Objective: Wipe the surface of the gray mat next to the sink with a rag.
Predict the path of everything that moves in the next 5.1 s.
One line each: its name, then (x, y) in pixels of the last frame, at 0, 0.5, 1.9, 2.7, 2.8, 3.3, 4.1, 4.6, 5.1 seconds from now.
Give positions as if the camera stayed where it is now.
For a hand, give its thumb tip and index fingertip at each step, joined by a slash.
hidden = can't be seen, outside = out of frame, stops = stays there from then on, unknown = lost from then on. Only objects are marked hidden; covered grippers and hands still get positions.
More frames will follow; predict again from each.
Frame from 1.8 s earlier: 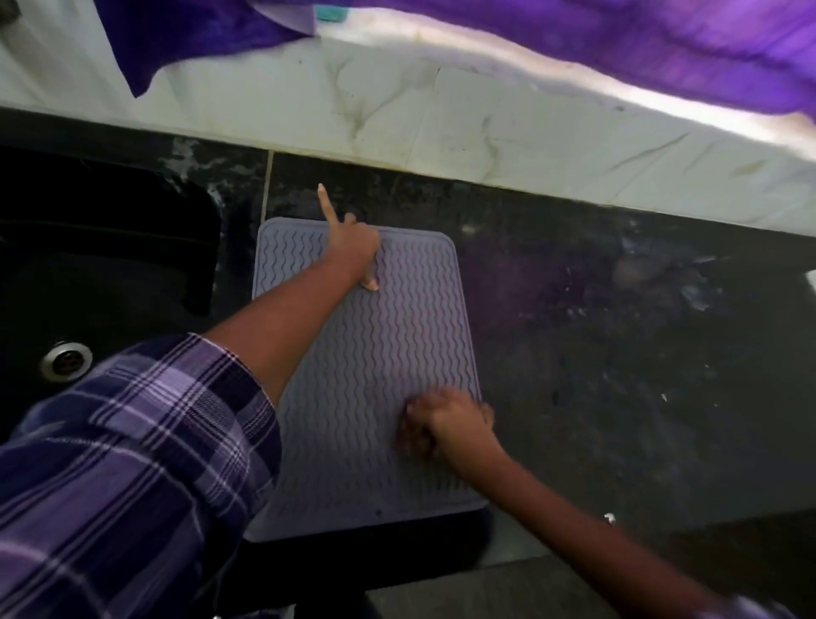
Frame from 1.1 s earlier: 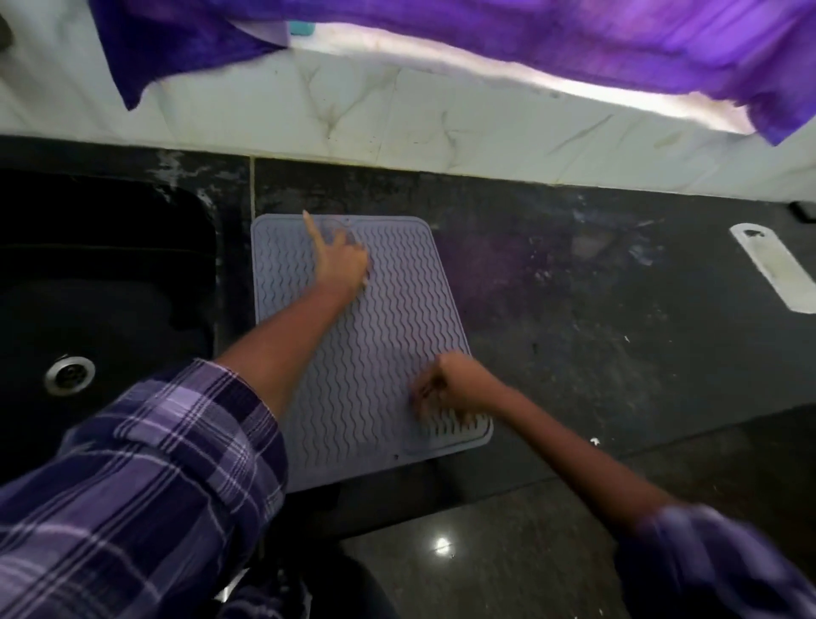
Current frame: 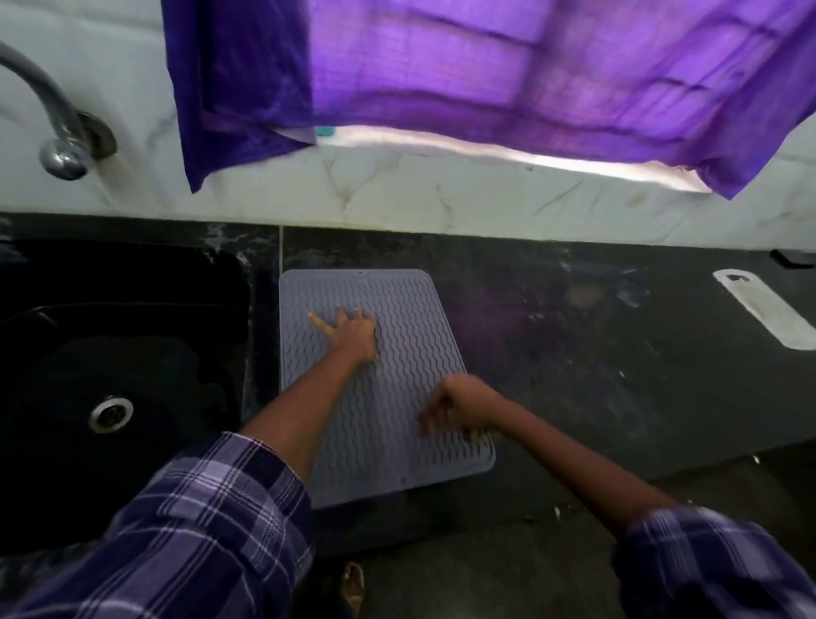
brown striped rag: (451, 416) (423, 278) (447, 334) (472, 393) (459, 350) (485, 417) (495, 493) (483, 497) (539, 460)
left hand: (378, 355)/(369, 313) (379, 325)/(364, 296) (375, 324)/(359, 297) (386, 340)/(381, 305) (401, 366)/(392, 328) (404, 409)/(395, 341) (401, 430)/(387, 349) (363, 440)/(359, 352) (361, 438)/(359, 349)
right hand: (441, 422)/(427, 418) (408, 274)/(406, 273) (442, 333)/(431, 326) (449, 396)/(450, 392) (435, 357)/(444, 351) (460, 418)/(461, 415) (476, 490)/(468, 467) (466, 501)/(460, 482) (491, 456)/(492, 438)

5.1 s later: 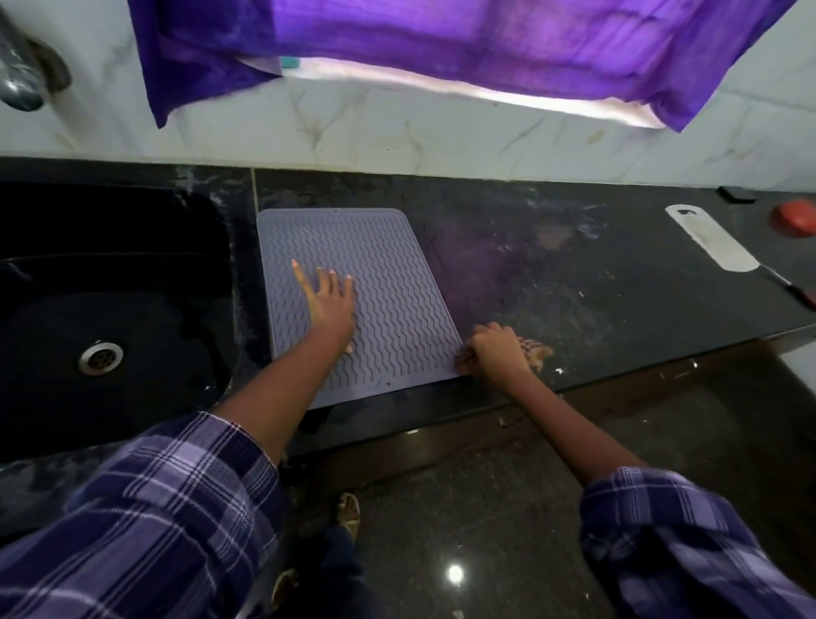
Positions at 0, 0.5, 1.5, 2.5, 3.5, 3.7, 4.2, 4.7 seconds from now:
brown striped rag: (507, 356) (432, 264) (424, 362) (353, 226) (314, 227) (326, 318) (304, 246) (328, 276)
left hand: (350, 351)/(341, 272) (351, 318)/(318, 258) (330, 312)/(301, 276) (280, 263)/(272, 214) (262, 241)/(261, 240) (262, 241)/(263, 238) (253, 232)/(254, 242) (300, 269)/(285, 232)
right hand: (466, 357)/(466, 344) (424, 264)/(420, 266) (414, 362)/(406, 359) (344, 231)/(333, 237) (292, 231)/(300, 225) (311, 321)/(307, 323) (284, 253)/(284, 253) (323, 269)/(307, 269)

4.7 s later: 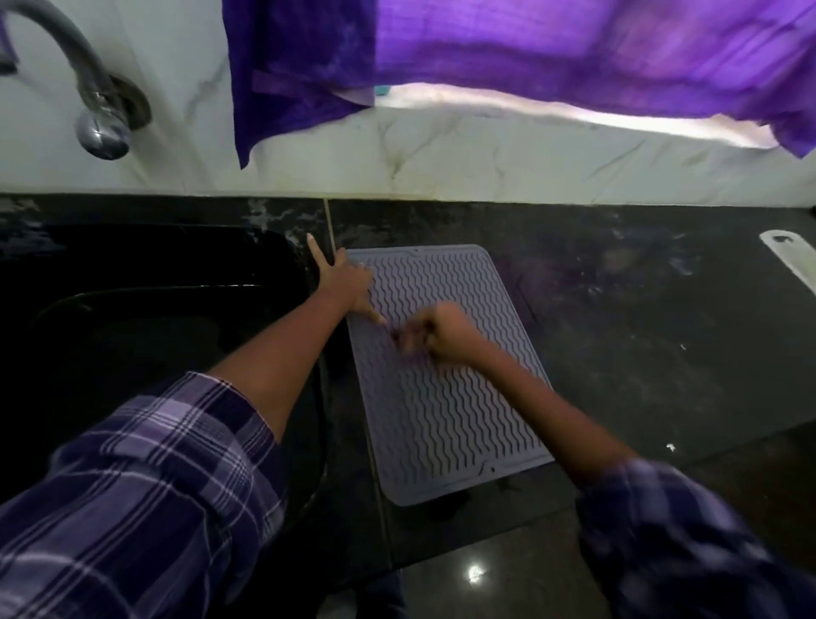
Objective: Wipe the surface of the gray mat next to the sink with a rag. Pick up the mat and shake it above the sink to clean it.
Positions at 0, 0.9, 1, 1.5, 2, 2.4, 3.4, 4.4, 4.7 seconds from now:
gray ribbed silicone mat: (446, 359) (446, 359) (446, 359) (446, 359) (446, 359) (446, 359) (450, 353) outside outside
brown striped rag: (425, 341) (475, 258) (479, 263) (538, 390) (567, 402) (607, 331) stops
left hand: (388, 326)/(366, 277) (421, 329)/(390, 280) (421, 330)/(390, 289) (423, 326)/(402, 272) (410, 311)/(399, 300) (362, 267)/(359, 253) (249, 183)/(240, 178) outside outside
right hand: (421, 334)/(401, 332) (468, 256)/(457, 249) (474, 264)/(468, 264) (551, 391)/(525, 385) (592, 403)/(555, 394) (545, 300)/(551, 276) (505, 107)/(484, 111) (81, 37)/(62, 47) (136, 80)/(118, 91)

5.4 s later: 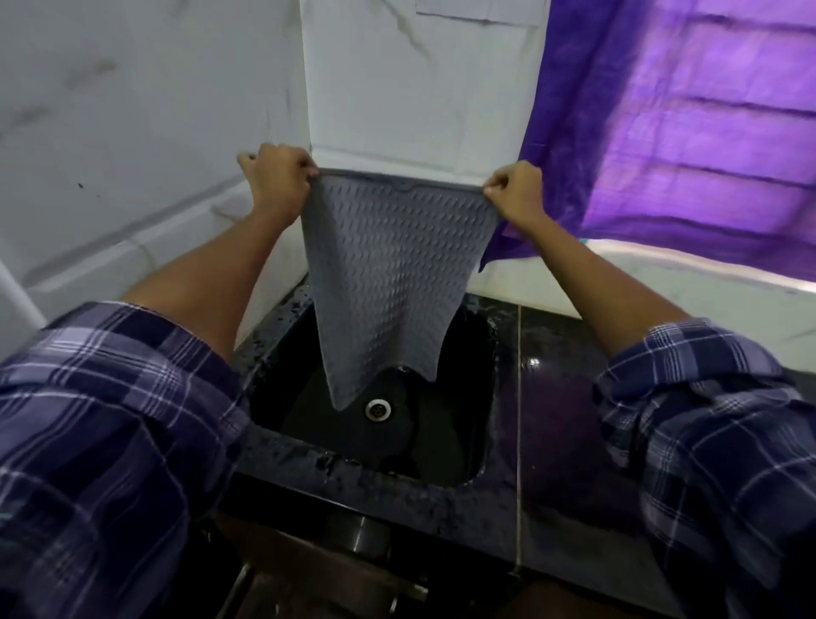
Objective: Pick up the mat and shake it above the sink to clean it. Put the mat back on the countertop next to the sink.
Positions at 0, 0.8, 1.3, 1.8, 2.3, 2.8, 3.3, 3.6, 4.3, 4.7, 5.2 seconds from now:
gray ribbed silicone mat: (391, 287) (400, 315) (515, 268) (681, 324) (671, 403) (606, 424) (617, 428) (610, 434) (609, 434) (609, 440) (610, 447)
left hand: (293, 164)/(308, 167) (301, 229)/(310, 229) (414, 133)/(423, 127) (565, 181)/(565, 187) (560, 260)/(560, 268) (499, 325)/(498, 321) (541, 461)/(541, 459) (533, 491)/(535, 482) (529, 490)/(531, 482) (534, 497)/(534, 488) (540, 510)/(538, 499)
right hand: (495, 186)/(485, 186) (495, 236)/(486, 238) (679, 162)/(660, 156) outside (790, 279)/(770, 276) (640, 351)/(633, 349) (711, 517)/(714, 516) (711, 540)/(708, 532) (704, 554)/(689, 529) (710, 571)/(690, 542) (724, 581)/(703, 557)

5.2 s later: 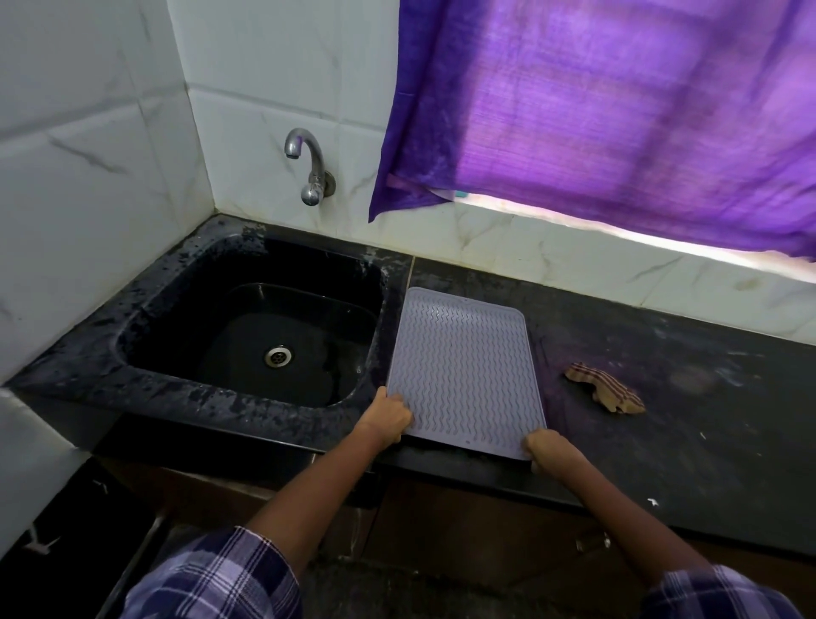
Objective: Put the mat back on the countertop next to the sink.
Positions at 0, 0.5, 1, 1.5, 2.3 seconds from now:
left hand: (394, 419)/(397, 413) (393, 421)/(394, 417) (389, 399)/(387, 387) (436, 407)/(435, 386) (475, 389)/(468, 374)
right hand: (532, 459)/(524, 445) (532, 461)/(523, 442) (526, 409)/(530, 406) (553, 420)/(567, 400) (581, 400)/(595, 383)

